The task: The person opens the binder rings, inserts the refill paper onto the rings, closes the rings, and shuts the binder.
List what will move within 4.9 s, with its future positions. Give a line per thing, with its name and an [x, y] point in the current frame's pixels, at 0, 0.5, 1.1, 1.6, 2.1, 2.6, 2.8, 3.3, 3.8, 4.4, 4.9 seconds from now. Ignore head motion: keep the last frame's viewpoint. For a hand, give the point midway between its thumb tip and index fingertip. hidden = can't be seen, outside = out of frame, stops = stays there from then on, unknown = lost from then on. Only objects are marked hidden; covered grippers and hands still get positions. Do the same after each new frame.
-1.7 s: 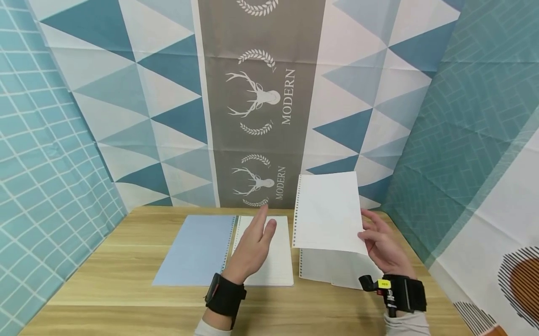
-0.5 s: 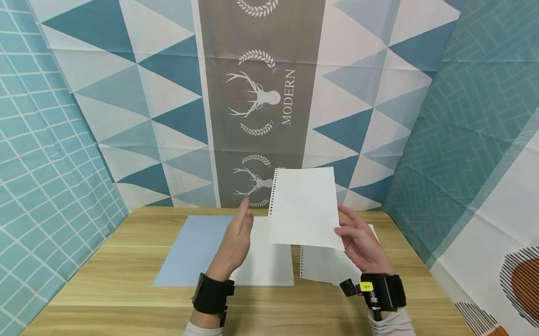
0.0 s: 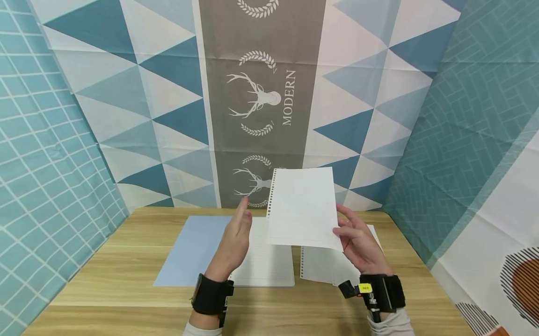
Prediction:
white punched refill sheet: [303, 207] [301, 208] [291, 210] [281, 216] [273, 221] [270, 226] [270, 229] [268, 234] [265, 239] [263, 244] [263, 244]
right hand: [331, 217] [329, 217] [318, 219] [307, 223] [298, 227] [295, 231] [292, 234] [287, 239] [284, 243] stops

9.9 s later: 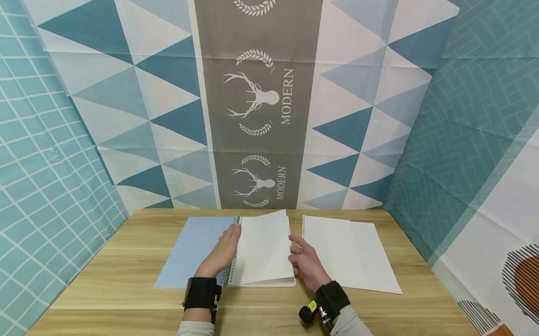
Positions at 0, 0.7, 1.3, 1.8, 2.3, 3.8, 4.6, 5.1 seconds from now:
white punched refill sheet: [263, 247] [265, 248] [264, 249] [264, 249] [263, 249] [264, 250] [274, 250] [288, 254]
ring binder with blue cover: [231, 251] [231, 251] [231, 251] [231, 251] [231, 251] [231, 251] [241, 252] [256, 256]
white punched refill sheet: [362, 256] [362, 256] [362, 256] [362, 256] [362, 256] [362, 256] [368, 253] [385, 254]
white punched refill sheet: [330, 250] [330, 250] [330, 250] [330, 250] [330, 250] [330, 250] [336, 249] [355, 250]
left hand: [230, 226] [234, 227] [247, 246] [240, 262] [230, 265] [257, 267] [267, 270] [279, 279]
right hand: [285, 250] [286, 251] [283, 255] [283, 254] [283, 253] [274, 282] [308, 266] [331, 263]

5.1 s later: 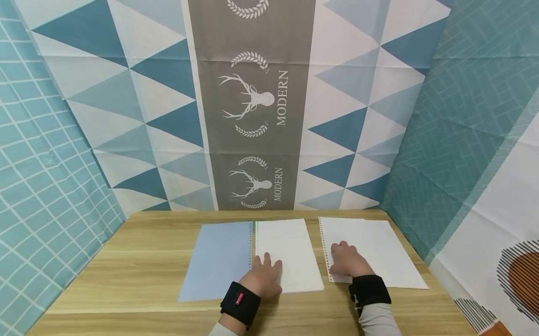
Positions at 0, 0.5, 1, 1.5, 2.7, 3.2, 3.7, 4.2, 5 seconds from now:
white punched refill sheet: [285, 255] [296, 260] stops
ring binder with blue cover: [253, 258] [263, 262] stops
white punched refill sheet: [382, 253] [382, 254] [387, 256] [387, 256] [379, 229] [372, 228] [365, 235] [364, 235] [362, 231]
left hand: [276, 280] [287, 287] [289, 287] [290, 286] [289, 286] [287, 287] [287, 287] [287, 287] [299, 267]
right hand: [328, 264] [381, 261] [407, 269] [407, 267] [404, 243] [392, 246] [389, 251] [389, 249] [387, 246]

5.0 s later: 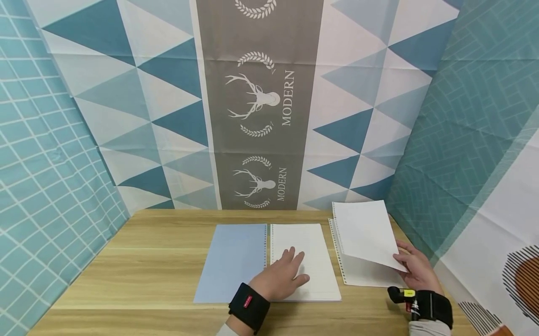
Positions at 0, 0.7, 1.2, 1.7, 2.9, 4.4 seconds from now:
white punched refill sheet: [365, 232] [361, 229] [351, 221] [341, 219] [321, 218] [316, 224]
left hand: [303, 267] [314, 262] [308, 255] unknown
right hand: [391, 247] [385, 246] [376, 238] [368, 232] [350, 227] [339, 230]

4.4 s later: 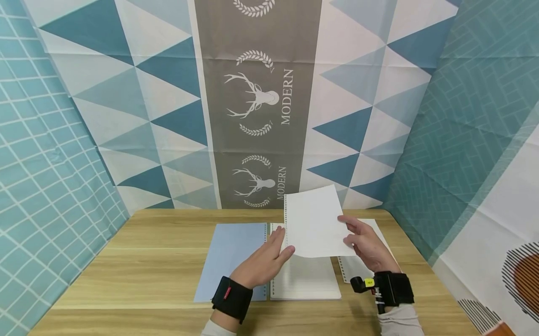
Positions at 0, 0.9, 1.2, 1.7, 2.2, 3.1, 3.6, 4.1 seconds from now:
white punched refill sheet: [316, 223] [315, 223] [316, 222] [314, 224] [312, 227] [304, 234] [304, 238] [302, 242]
right hand: [339, 229] [337, 230] [337, 230] [336, 232] [334, 234] [324, 241] [320, 243] [318, 247]

